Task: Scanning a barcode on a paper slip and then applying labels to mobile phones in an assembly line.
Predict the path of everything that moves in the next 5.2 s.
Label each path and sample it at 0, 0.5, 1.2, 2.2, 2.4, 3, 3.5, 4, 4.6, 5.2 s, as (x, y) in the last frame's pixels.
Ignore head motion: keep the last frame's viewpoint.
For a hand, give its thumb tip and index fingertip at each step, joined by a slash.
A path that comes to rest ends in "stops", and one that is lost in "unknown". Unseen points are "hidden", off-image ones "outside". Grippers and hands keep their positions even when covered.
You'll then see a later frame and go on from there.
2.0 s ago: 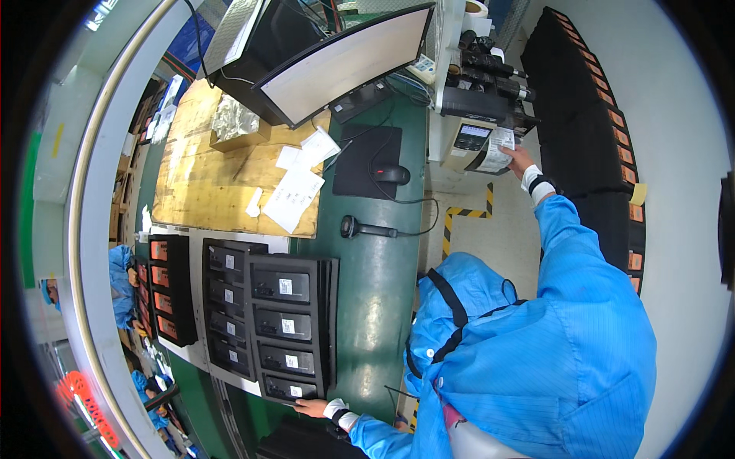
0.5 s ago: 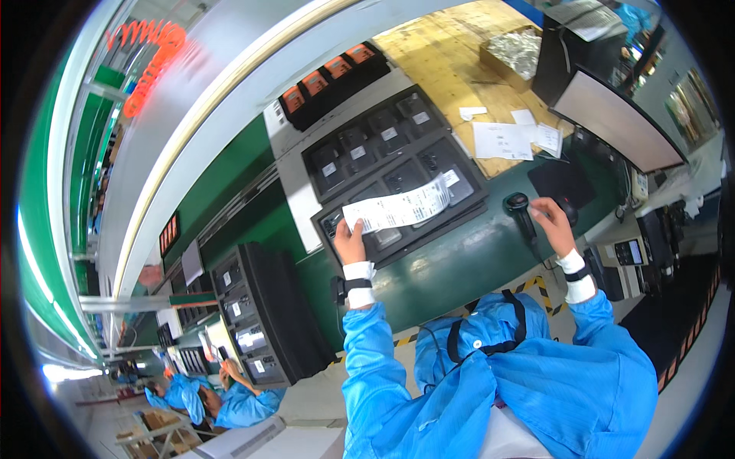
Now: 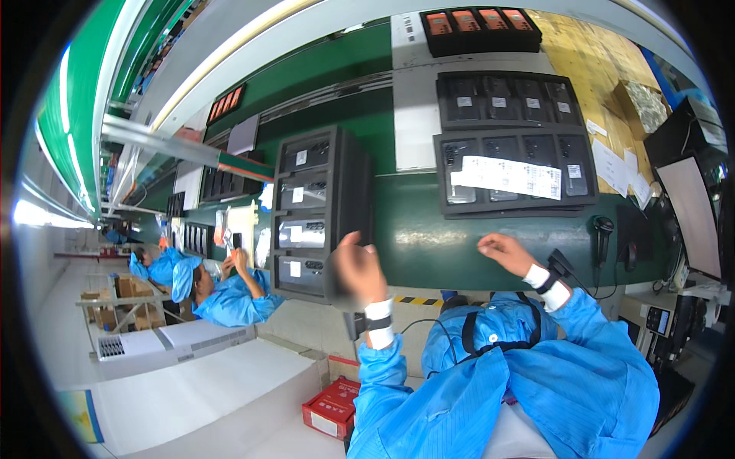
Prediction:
black foam tray of four phones: (305, 215) (309, 213) (337, 228) (356, 223) (348, 226) (427, 259) (528, 261) (525, 256) (500, 254) (505, 249)
left hand: (367, 249)/(351, 236) (265, 288)/(282, 273) (324, 290)/(335, 274) (265, 201)/(278, 194) (259, 181)/(273, 176) (300, 245)/(315, 239) (419, 271)/(428, 266) (420, 256)/(420, 251) (399, 259)/(410, 259) (403, 251)/(417, 252)
right hand: (484, 248)/(482, 245) (356, 281)/(370, 262) (410, 257)/(421, 236) (413, 282)/(421, 268) (404, 285)/(415, 270) (511, 289)/(508, 271) (587, 259)/(577, 254) (585, 258)/(580, 251) (568, 254)/(559, 255) (576, 253)/(559, 256)

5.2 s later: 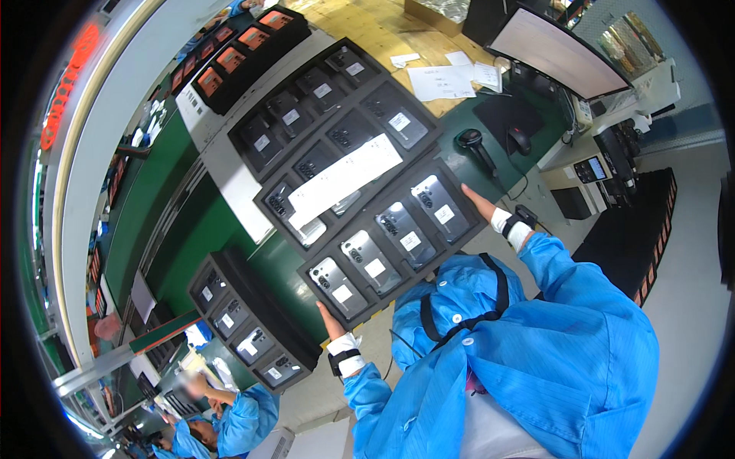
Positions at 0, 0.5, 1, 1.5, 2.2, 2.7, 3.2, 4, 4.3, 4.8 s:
black handheld barcode scanner: (475, 148) (475, 142) (474, 197) (468, 194) (431, 230) (437, 221) (404, 249) (368, 278) (383, 265) (475, 133)
black foam tray of four phones: (390, 239) (406, 226) (399, 232) stops
left hand: (315, 301)/(329, 290) (326, 284)/(338, 278) (313, 267)/(320, 266) (316, 265)/(319, 266) (317, 261)/(320, 265) (318, 262)/(320, 265) (318, 262)/(320, 266) (317, 263)/(325, 260) (313, 266)/(323, 263) (310, 265)/(316, 266)
right hand: (463, 184)/(452, 196) (469, 153)/(480, 127) (482, 211)/(472, 179) (479, 206)/(470, 174) (449, 238)/(427, 207) (454, 229)/(435, 199) (424, 254)/(400, 228) (385, 282)/(361, 260) (407, 267)/(381, 240) (479, 141)/(483, 120)

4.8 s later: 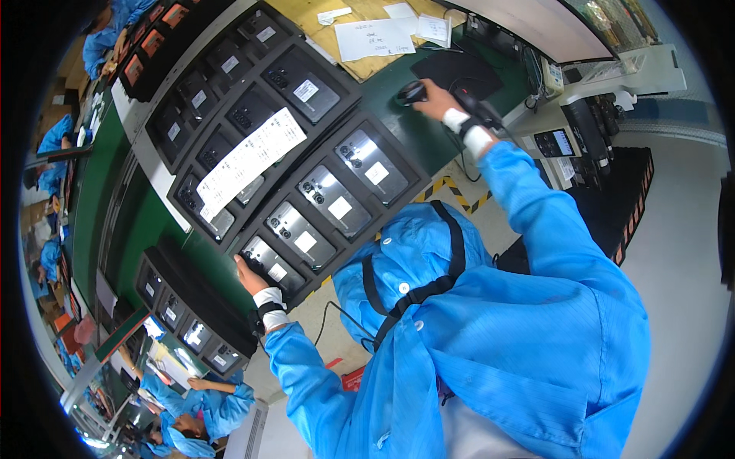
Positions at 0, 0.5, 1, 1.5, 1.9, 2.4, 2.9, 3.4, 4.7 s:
white barcode label strip: (250, 161) (250, 161) (261, 155) (295, 199) (313, 192) (314, 187) (311, 140) (314, 127) (291, 162)
gray smartphone: (302, 85) (302, 85) (302, 85) (302, 85) (302, 85) (302, 85) (302, 85) (286, 87) (295, 82)
small white barcode label: hidden hidden hidden hidden hidden hidden (369, 105) (314, 64) hidden
left hand: (234, 254)/(244, 252) (221, 245)/(207, 242) (268, 162)/(250, 132) (285, 193)/(285, 187) (298, 189)/(299, 177) (299, 170)/(299, 170) (309, 121)/(308, 118) (313, 111)/(312, 108) (282, 154)/(282, 151)
right hand: (415, 104)/(422, 79) (395, 93)/(397, 74) (292, 138)/(286, 113) (302, 172)/(298, 163) (303, 172)/(307, 169) (312, 157)/(316, 157) (371, 95)/(368, 91) (331, 64)/(327, 57) (305, 135)/(309, 129)

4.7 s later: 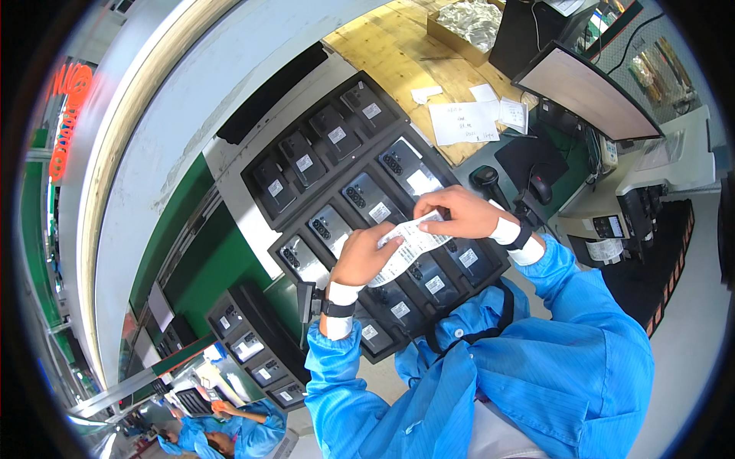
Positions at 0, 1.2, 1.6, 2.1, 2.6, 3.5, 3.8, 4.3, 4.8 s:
white barcode label strip: (405, 246) (394, 238) (394, 233) (388, 239) (380, 259) (369, 287) (372, 270) (362, 256) (349, 269)
gray smartphone: (333, 232) (333, 232) (333, 232) (333, 232) (333, 232) (333, 232) (333, 232) (330, 227) (320, 240)
gray smartphone: (372, 202) (367, 202) (364, 205) (356, 203) (371, 203) stops
small white barcode label: hidden (436, 199) (388, 182) (369, 183) hidden hidden hidden hidden hidden
small white barcode label: hidden hidden hidden hidden hidden hidden hidden (390, 214) (336, 217)
left hand: (400, 239)/(397, 234) (393, 224)/(390, 223) (390, 223)/(391, 217) (382, 230)/(382, 223) (366, 257)/(364, 256) (363, 280)/(363, 270) (361, 270)/(359, 267) (360, 239)/(360, 236) (343, 259)/(343, 255)
right hand: (425, 230)/(427, 222) (440, 194)/(437, 186) (400, 179)/(399, 174) (386, 202)/(371, 185) (394, 255)/(399, 243) (365, 270)/(369, 266) (370, 256)/(374, 251) (396, 206)/(395, 200) (354, 223)/(347, 210)

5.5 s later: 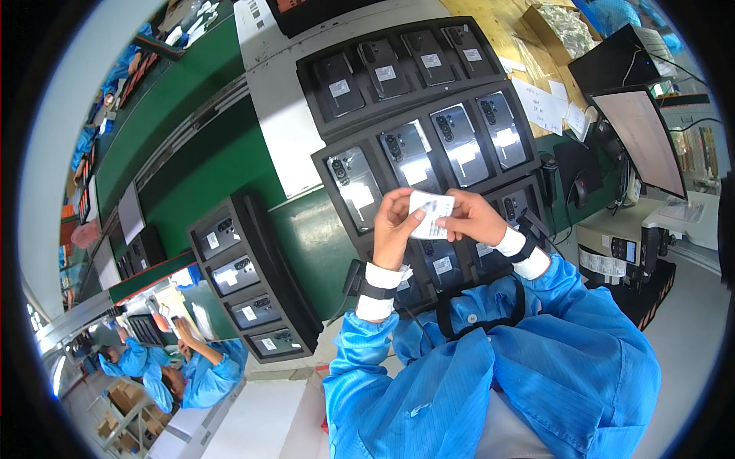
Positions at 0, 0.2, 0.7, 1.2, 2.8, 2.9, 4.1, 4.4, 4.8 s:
white barcode label strip: (431, 215) (435, 210) (428, 215) (424, 216) (362, 163) (361, 157) hidden hidden hidden
black foam tray of four phones: (430, 155) (430, 155) (430, 155) (430, 155) (430, 155) (430, 155) (424, 160) (427, 154) (443, 141)
gray smartphone: (356, 187) (356, 187) (356, 187) (356, 187) (350, 200) (349, 195) (389, 180) stops
left hand: (425, 211)/(419, 199) (424, 219)/(425, 211) (417, 220)/(418, 218) (414, 220)/(414, 217) (373, 216)/(350, 202) (374, 214)/(350, 199) (312, 199)/(325, 192) (307, 196)/(320, 188) (291, 207)/(306, 194)
right hand: (439, 223)/(436, 214) (442, 218)/(436, 208) (446, 213)/(443, 203) (445, 214)/(438, 201) (378, 189)/(363, 169) (375, 188)/(360, 168) (511, 123)/(492, 123) (516, 116)/(499, 113) (531, 119)/(525, 99)

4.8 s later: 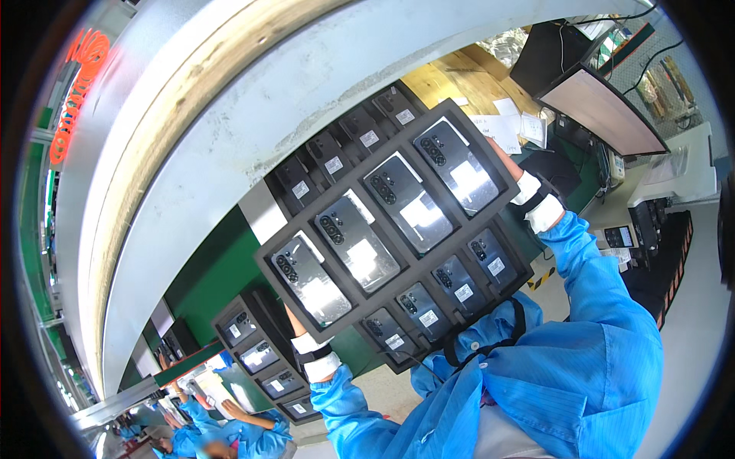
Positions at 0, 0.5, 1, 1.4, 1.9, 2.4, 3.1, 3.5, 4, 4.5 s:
black foam tray of four phones: (443, 295) (443, 295) (443, 295) (443, 295) (443, 295) (443, 289) (390, 217) (393, 231) (376, 217) (366, 223)
black foam tray of four phones: (387, 218) (342, 147) (356, 168) (351, 150) (363, 149) (336, 120) stops
left hand: (289, 295)/(300, 281) (216, 185)/(227, 176) (267, 216)/(259, 210) (262, 214)/(256, 214) (260, 214)/(268, 206) (372, 345)/(360, 344) (315, 274)/(306, 268) (330, 282)/(321, 281) (323, 279)/(322, 281) (321, 288)/(318, 289)
right hand: (477, 156)/(467, 136) (434, 50)/(424, 41) (437, 53)/(425, 51) (434, 50)/(419, 53) (459, 80)/(445, 85) (513, 256)/(510, 241) (467, 176)/(470, 154) (457, 196)/(456, 181) (592, 266)/(596, 263) (603, 255)/(601, 255)

